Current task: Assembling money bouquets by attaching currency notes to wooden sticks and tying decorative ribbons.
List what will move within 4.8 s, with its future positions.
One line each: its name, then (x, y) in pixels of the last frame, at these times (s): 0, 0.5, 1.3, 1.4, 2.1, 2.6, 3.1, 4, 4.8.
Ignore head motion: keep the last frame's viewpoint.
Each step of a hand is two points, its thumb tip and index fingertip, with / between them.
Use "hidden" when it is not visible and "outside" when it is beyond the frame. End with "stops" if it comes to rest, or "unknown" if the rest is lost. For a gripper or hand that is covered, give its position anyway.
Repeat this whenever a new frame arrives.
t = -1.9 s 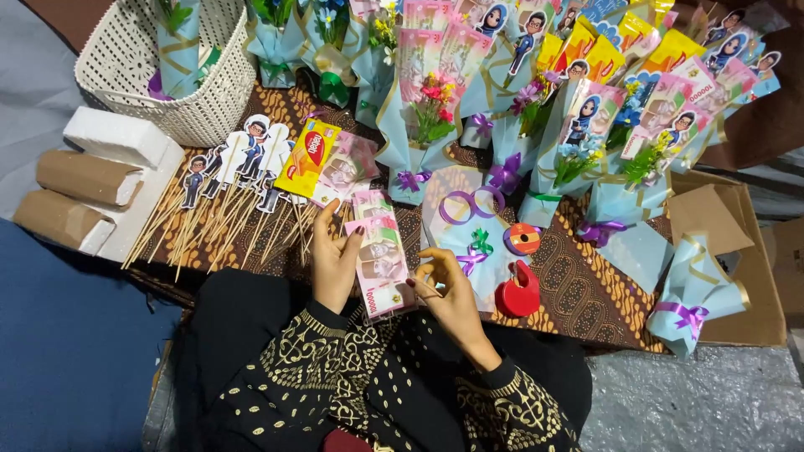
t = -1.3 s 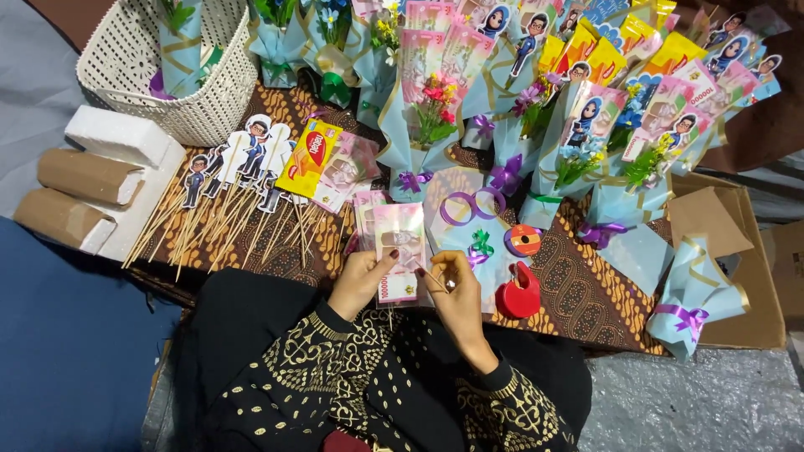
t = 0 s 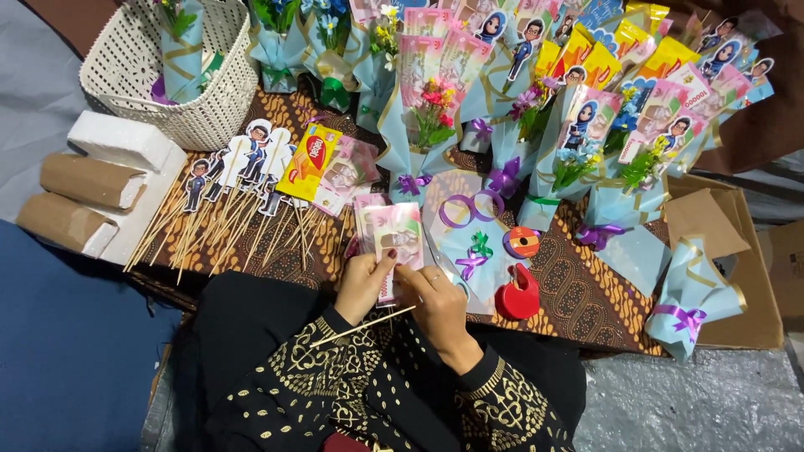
pink banknote in clear sleeve: (397, 249) (400, 252) (364, 226) (372, 230) (376, 239) stops
thin wooden stick: (364, 325) (359, 332) (369, 329) (395, 304) (468, 252) (467, 234) (465, 235) (460, 237) (432, 247)
left hand: (395, 252)/(381, 285) (394, 254)/(383, 282) (366, 252)/(363, 244) (374, 254)/(366, 235) (409, 278)/(418, 261) (421, 287)/(426, 272) (417, 280)/(418, 270) (419, 281)/(419, 269) (424, 290)/(425, 282)
right hand: (405, 276)/(397, 268) (402, 275)/(399, 280) (407, 284)/(411, 286) (422, 279)/(427, 281) (425, 276)/(428, 272) (424, 279)/(430, 277) (420, 280)/(423, 279) (419, 276)/(425, 271) (429, 273)/(436, 283)

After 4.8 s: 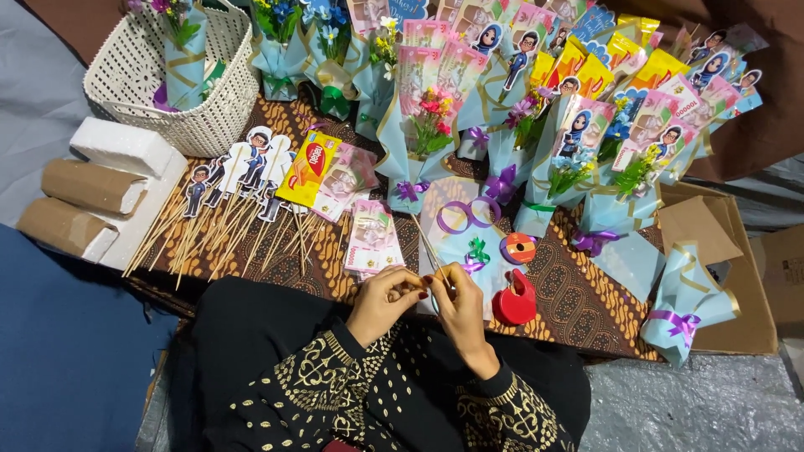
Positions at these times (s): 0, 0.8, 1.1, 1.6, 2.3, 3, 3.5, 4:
thin wooden stick: (431, 251) (444, 247) (524, 221) (513, 239) (499, 263) (515, 242) (511, 231) (496, 224)
red tape dispenser: (515, 301) (515, 301) (515, 301) (515, 301) (513, 302) (519, 296) (514, 285) (499, 275)
left hand: (423, 294)/(424, 285) (416, 290)/(400, 309) (435, 306)/(417, 316) (440, 318)/(442, 316) (430, 333)/(439, 335) (380, 272)/(368, 236) (378, 277)/(364, 257) (366, 271)/(362, 263)
right hand: (428, 276)/(435, 286) (443, 275)/(436, 296) (539, 280)/(529, 268) (540, 290)/(532, 275) (516, 289)/(527, 282) (525, 282)/(531, 276) (522, 270)/(526, 262) (507, 263)/(512, 253)

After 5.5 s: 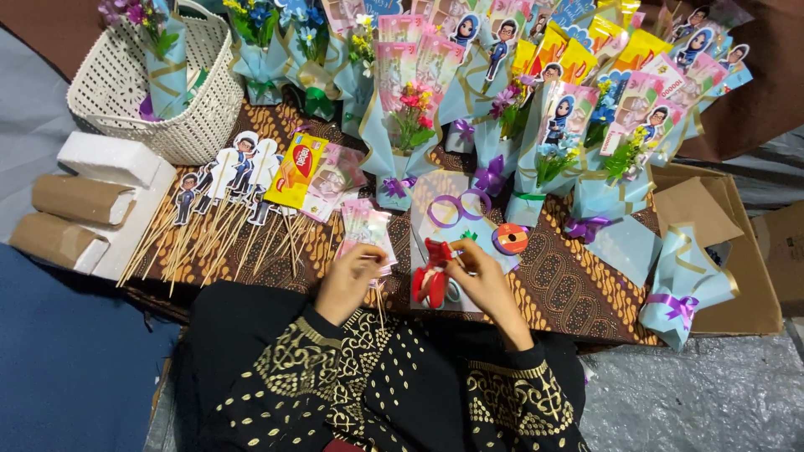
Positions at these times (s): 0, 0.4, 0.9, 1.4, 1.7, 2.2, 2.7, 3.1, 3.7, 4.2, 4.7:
thin wooden stick: (440, 250) (404, 250) (396, 237) (436, 240) (431, 234) (436, 240) (428, 247) (437, 252) (423, 276) (495, 221) (469, 233)
red tape dispenser: (431, 276) (404, 296) (405, 300) (401, 302) (402, 302) (405, 303) (393, 287) (401, 296) (406, 303) (422, 329) (417, 320)
left hand: (375, 263)/(384, 253) (408, 277)/(413, 259) (403, 277)/(410, 269) (398, 276)/(399, 271) (401, 276)/(402, 269) (398, 274)/(400, 268) (381, 260)/(386, 258) (392, 268)/(398, 272) (399, 270)/(403, 275) (421, 299)/(428, 301) (420, 295)/(433, 293)
right hand: (447, 265)/(445, 250) (415, 285)/(412, 266) (416, 282)/(410, 269) (424, 279)/(420, 275) (415, 278)/(414, 282) (409, 279)/(410, 282) (409, 285)/(412, 287) (409, 282)/(412, 281) (416, 278)/(415, 276) (464, 248)/(461, 249) (439, 259)/(451, 246)

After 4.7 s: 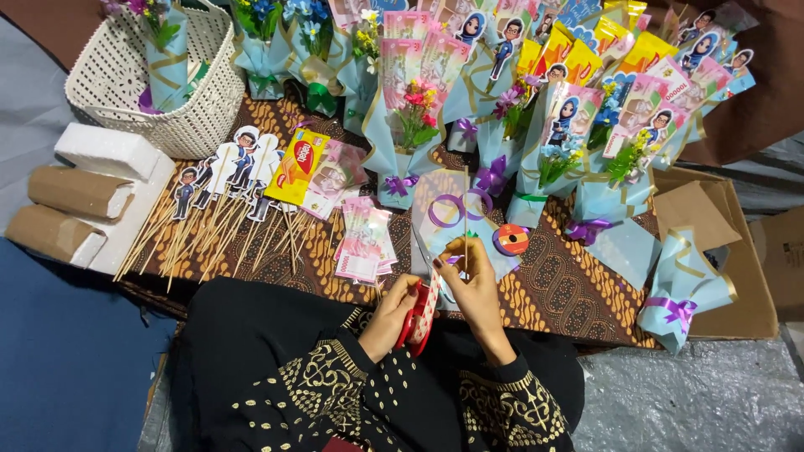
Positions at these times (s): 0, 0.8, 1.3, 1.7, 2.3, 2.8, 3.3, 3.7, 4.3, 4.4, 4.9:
thin wooden stick: (466, 232) (439, 245) (439, 240) (411, 243) (412, 241) (430, 234) stops
red tape dispenser: (415, 319) (384, 288) (396, 301) (394, 304) (395, 312) (395, 311) (396, 319) (399, 320) stops
left hand: (417, 294)/(430, 292) (364, 259)/(375, 251) (390, 272)/(402, 270) (388, 271)/(401, 268) (401, 288)/(406, 276) (415, 291)/(412, 275) (417, 299)/(414, 286) (416, 299)/(414, 287) (412, 294)/(413, 296) stops
right hand: (436, 258)/(448, 245) (413, 301)/(437, 243) (416, 292)/(441, 239) (404, 302)/(421, 247) (408, 288)/(418, 255) (415, 279)/(419, 275) (412, 278)/(418, 272) (411, 275)/(418, 270) stops

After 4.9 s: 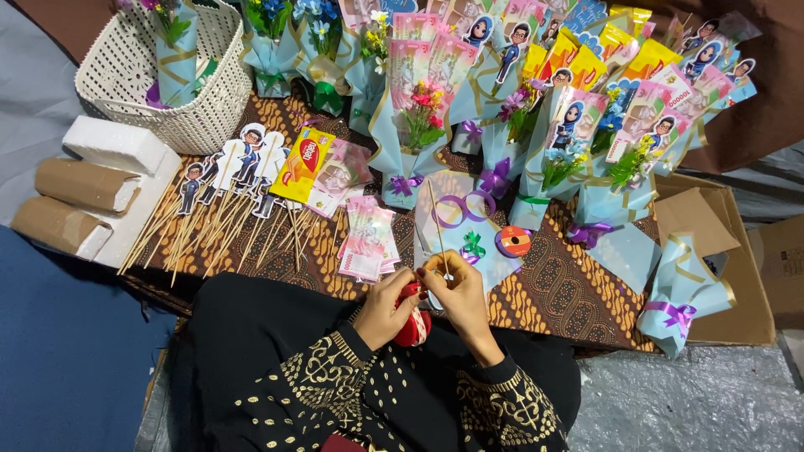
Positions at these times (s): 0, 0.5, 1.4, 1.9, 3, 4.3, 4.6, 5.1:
thin wooden stick: (438, 230) (434, 229) (457, 223) (436, 231) (416, 256) (397, 269) (398, 274) (399, 277)
red tape dispenser: (412, 318) (412, 317) (418, 319) (397, 310) (359, 282) (361, 286) stops
left hand: (423, 290)/(415, 294) (422, 290)/(416, 292) (426, 296)/(422, 285) (417, 282)/(411, 273) (371, 249)/(368, 245) (375, 254)/(371, 253) (375, 252)/(370, 255) (378, 251)/(362, 241)
right hand: (416, 271)/(422, 270) (418, 272)/(423, 270) (432, 262)/(438, 264) (424, 273)/(425, 274) (433, 281)/(427, 263) (412, 289)/(403, 275) stops

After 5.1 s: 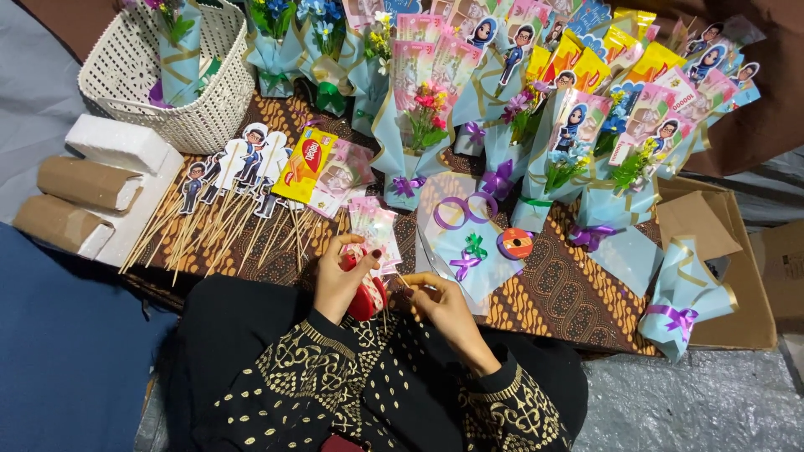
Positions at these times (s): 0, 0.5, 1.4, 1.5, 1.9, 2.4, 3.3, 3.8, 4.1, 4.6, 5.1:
thin wooden stick: (401, 279) (400, 311) (377, 279) (377, 279) (378, 280) (378, 281) (380, 279) (380, 243) stops
red tape dispenser: (363, 289) (335, 282) (346, 295) (345, 296) (349, 296) (353, 293) (357, 317) (357, 302) (370, 310) (372, 279) (388, 281)
left hand: (379, 253)/(364, 243) (342, 256)/(342, 244) (351, 273)/(355, 261) (346, 276)/(353, 265) (361, 270)/(379, 240) (358, 269)/(378, 242) (364, 292)/(374, 253) (375, 277)/(377, 228) (386, 262)/(396, 242) (352, 232)/(371, 240) (375, 253)/(372, 245)
right hand: (413, 294)/(405, 282) (393, 293)/(391, 285) (375, 287)/(379, 283) (378, 288)/(381, 285) (381, 288)/(380, 292) (382, 288)/(382, 294) (384, 285)/(385, 290) (397, 262)/(392, 257) (390, 269)/(385, 257) (379, 295)/(377, 258) (402, 290)/(399, 270)

